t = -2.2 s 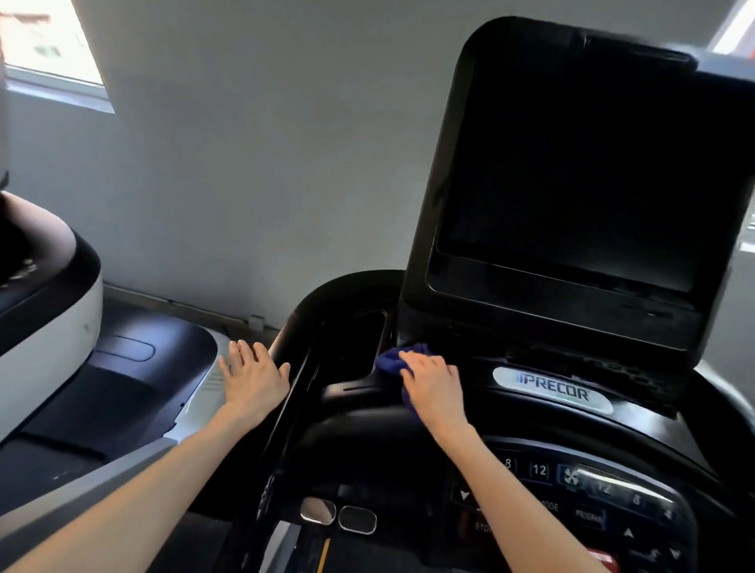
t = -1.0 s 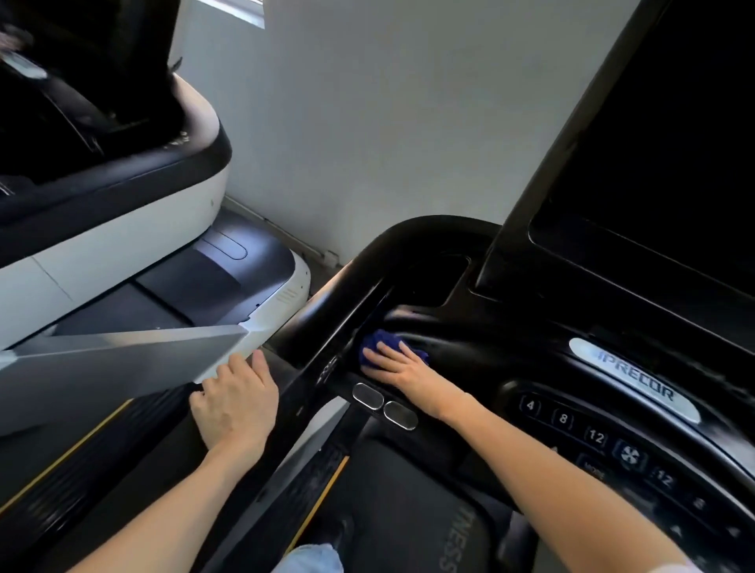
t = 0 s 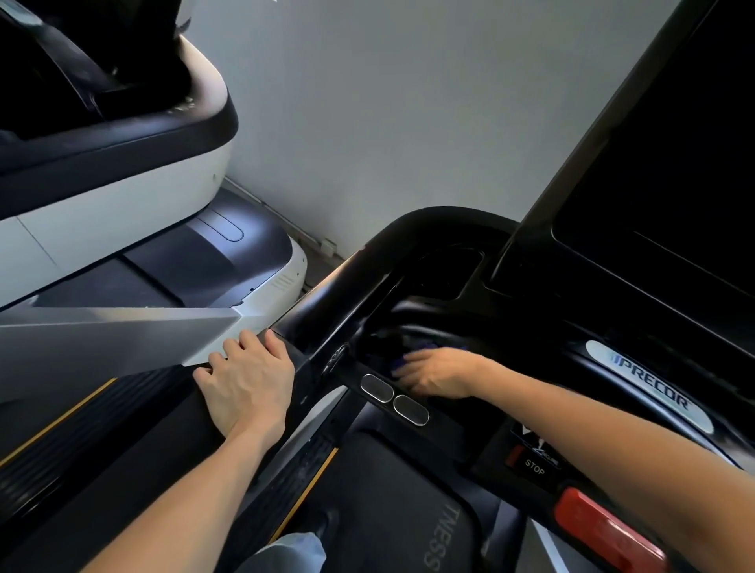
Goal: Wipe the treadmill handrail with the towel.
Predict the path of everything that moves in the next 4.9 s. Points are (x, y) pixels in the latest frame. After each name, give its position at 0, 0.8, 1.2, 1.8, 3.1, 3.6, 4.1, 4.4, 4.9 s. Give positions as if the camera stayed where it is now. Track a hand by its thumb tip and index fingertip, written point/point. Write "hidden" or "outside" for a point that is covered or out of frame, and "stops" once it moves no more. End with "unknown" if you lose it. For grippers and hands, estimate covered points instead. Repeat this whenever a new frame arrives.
blue towel: (407, 358) (415, 342) (372, 336) (385, 381) (403, 408) (426, 424) (369, 380) (407, 388) (384, 385)
right hand: (420, 386)/(418, 391) (405, 381)/(393, 384) (383, 345)/(361, 324) (400, 413)/(393, 380) (410, 438)/(393, 401) (428, 464)/(413, 426) (340, 364)/(354, 347) (423, 383)/(426, 401) (392, 366)/(403, 381)

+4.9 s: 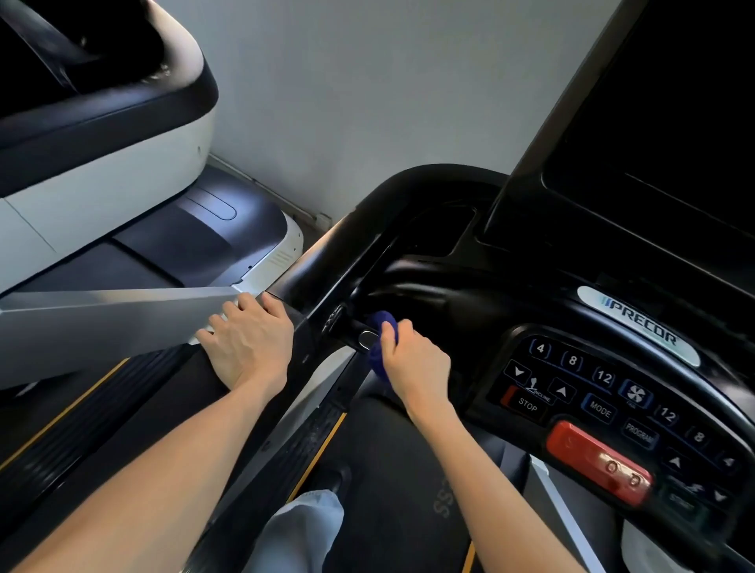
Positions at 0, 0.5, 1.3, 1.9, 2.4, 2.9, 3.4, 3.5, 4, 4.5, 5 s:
blue towel: (382, 340) (401, 270) (438, 266) (587, 295) (674, 345) (531, 265) (643, 318) (631, 308) (702, 358) (699, 360) (645, 332)
left hand: (263, 298)/(244, 317) (265, 301)/(251, 321) (264, 300)/(253, 312) (429, 322)/(436, 301) (528, 330)/(525, 318) (533, 326)/(531, 315) (530, 334)/(533, 324) stops
right hand: (389, 322)/(401, 336) (379, 283)/(391, 252) (406, 271)/(409, 242) (574, 305)/(586, 282) (681, 348)/(687, 333) (512, 271)/(513, 247) (653, 320)/(652, 303) (638, 312)/(639, 296) (712, 362)/(719, 343) (712, 363)/(707, 344) (653, 326)/(636, 308)

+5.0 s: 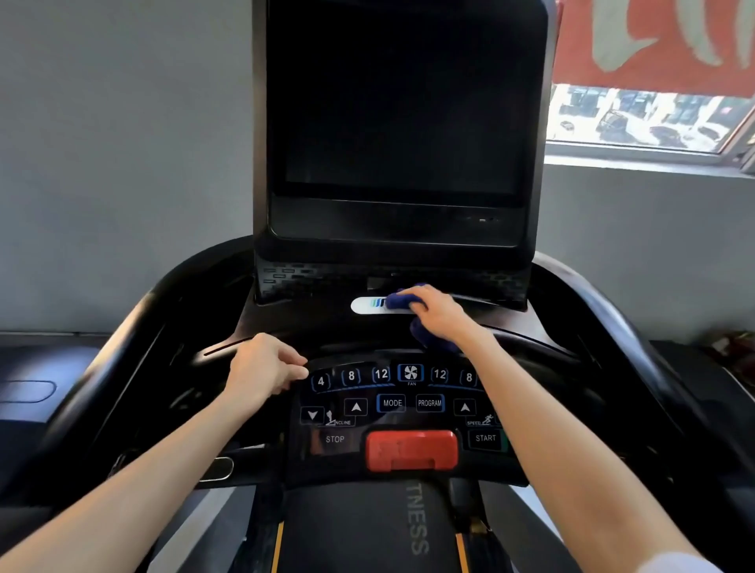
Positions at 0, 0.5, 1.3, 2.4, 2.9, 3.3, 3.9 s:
blue towel: (413, 311) (411, 343) (318, 407) (411, 352) (515, 413) (566, 448) (513, 466)
left hand: (306, 374)/(306, 366) (306, 368)/(304, 356) (164, 456)/(188, 422) (297, 433)/(300, 397) (292, 436)/(299, 390) (281, 444)/(296, 387) (294, 449)/(299, 385)
right hand: (413, 304)/(399, 295) (420, 329)/(419, 335) (262, 454)/(281, 451) (384, 359)/(393, 343) (506, 414)/(536, 393) (580, 477)/(578, 439) (497, 495)/(509, 451)

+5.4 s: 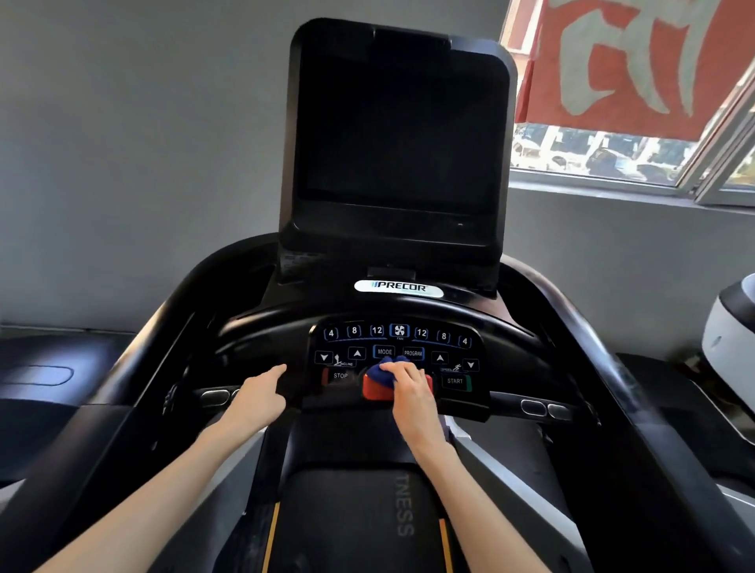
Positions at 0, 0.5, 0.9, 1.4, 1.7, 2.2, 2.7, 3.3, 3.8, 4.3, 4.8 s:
blue towel: (385, 372) (294, 376) (289, 398) (323, 395) (343, 400) (401, 412) (417, 411) (489, 449) (393, 432) (373, 434) (484, 401)
left hand: (266, 399)/(282, 360) (215, 399)/(230, 362) (192, 410)/(205, 379) (231, 406)/(245, 377) (260, 405)/(279, 367) (310, 406)/(314, 363) (318, 401)/(307, 365) (314, 396)/(309, 378) (315, 392)/(313, 376) (312, 397)/(309, 361) (328, 383)/(326, 382)
right hand: (402, 388)/(386, 365) (312, 400)/(284, 380) (301, 446)/(272, 421) (339, 428)/(316, 414) (353, 436)/(337, 426) (425, 446)/(398, 422) (435, 450)/(414, 425) (502, 476)/(489, 434) (406, 419)/(416, 409) (386, 420)/(392, 417) (494, 405)/(498, 378)

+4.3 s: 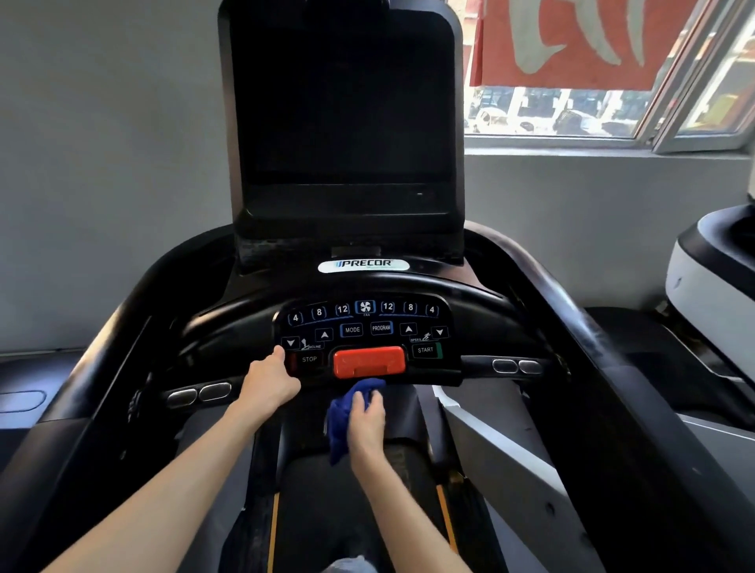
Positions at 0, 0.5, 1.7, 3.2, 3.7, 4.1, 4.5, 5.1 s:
blue towel: (349, 412) (456, 366) (470, 347) (465, 275) (470, 274) (432, 267) (429, 265) (436, 265)
left hand: (280, 384)/(276, 349) (296, 368)/(295, 367) (402, 272)/(389, 285) (387, 278)/(391, 283) (385, 277)/(389, 284) stops
right hand: (361, 397)/(368, 393) (465, 368)/(468, 342) (477, 346)/(465, 337) (455, 271)/(461, 260) (464, 274)/(475, 266) (430, 268)/(432, 254) (417, 264)/(419, 250) (435, 263)/(435, 253)

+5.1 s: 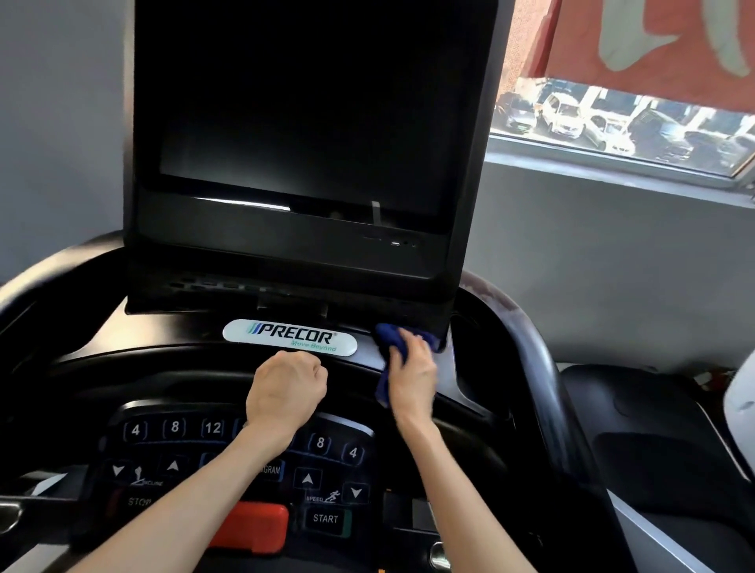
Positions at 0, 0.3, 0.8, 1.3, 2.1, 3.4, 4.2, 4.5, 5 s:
blue towel: (399, 350) (333, 321) (385, 330) (435, 382) (365, 378) (437, 462) (489, 421) (465, 406) (490, 467)
right hand: (397, 348)/(403, 329) (341, 321)/(332, 299) (369, 343)/(385, 310) (430, 399)/(431, 367) (380, 414)/(337, 388) (463, 506)/(447, 508) (483, 451)/(486, 415) (472, 444)/(461, 396) (498, 513)/(480, 511)

